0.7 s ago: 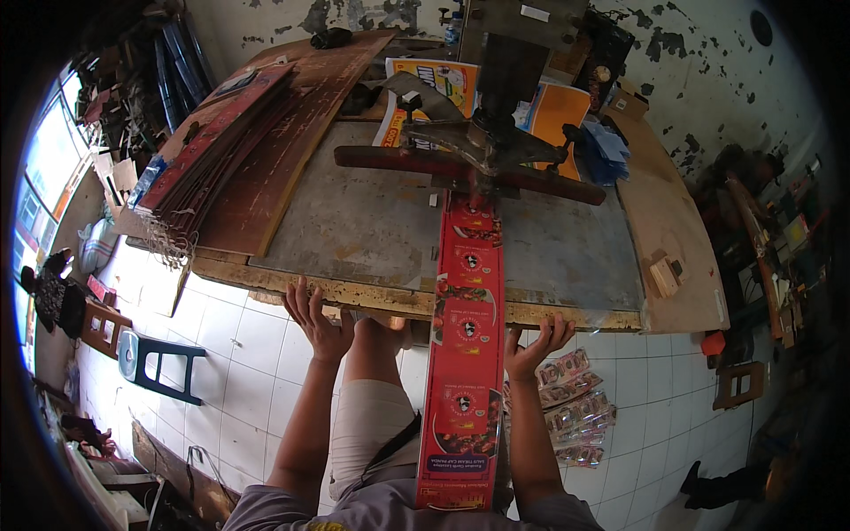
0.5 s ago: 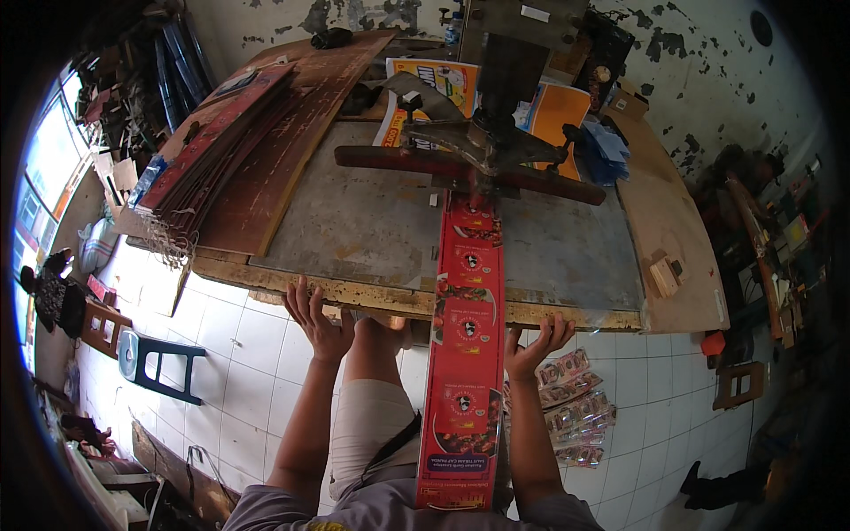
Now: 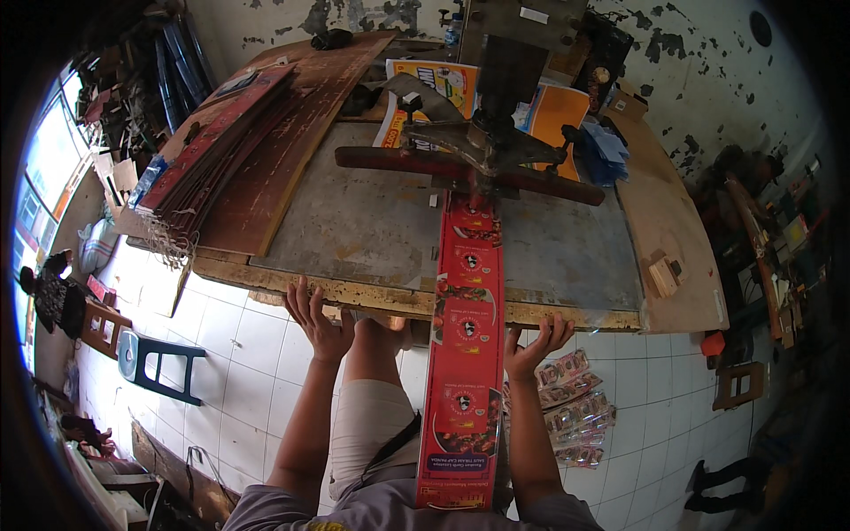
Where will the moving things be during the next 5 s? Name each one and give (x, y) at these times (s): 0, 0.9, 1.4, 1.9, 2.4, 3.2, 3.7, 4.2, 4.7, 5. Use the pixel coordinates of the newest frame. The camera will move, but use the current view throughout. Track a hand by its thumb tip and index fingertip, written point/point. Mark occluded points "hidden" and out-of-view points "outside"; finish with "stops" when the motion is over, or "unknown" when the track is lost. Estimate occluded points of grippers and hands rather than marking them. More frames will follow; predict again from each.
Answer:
left hand: (344, 304)/(317, 287) (344, 303)/(317, 285) (342, 304)/(316, 286) (343, 303)/(317, 286) (342, 305)/(316, 287) (441, 354)/(444, 316) (444, 354)/(443, 316) stops

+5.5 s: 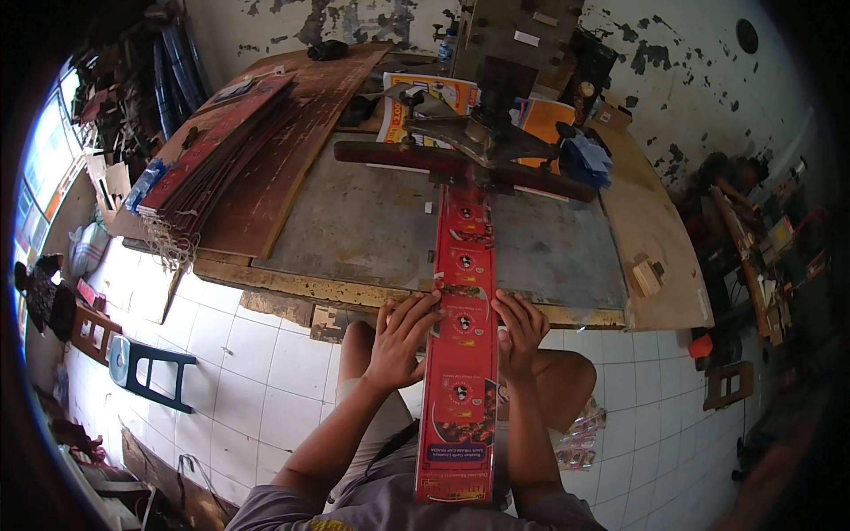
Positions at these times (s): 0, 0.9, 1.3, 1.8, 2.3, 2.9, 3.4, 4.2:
long stack of red printed packaging strips: (466, 336) (464, 335) (464, 335) (463, 335) (464, 335) (463, 335) (465, 336) (459, 294)

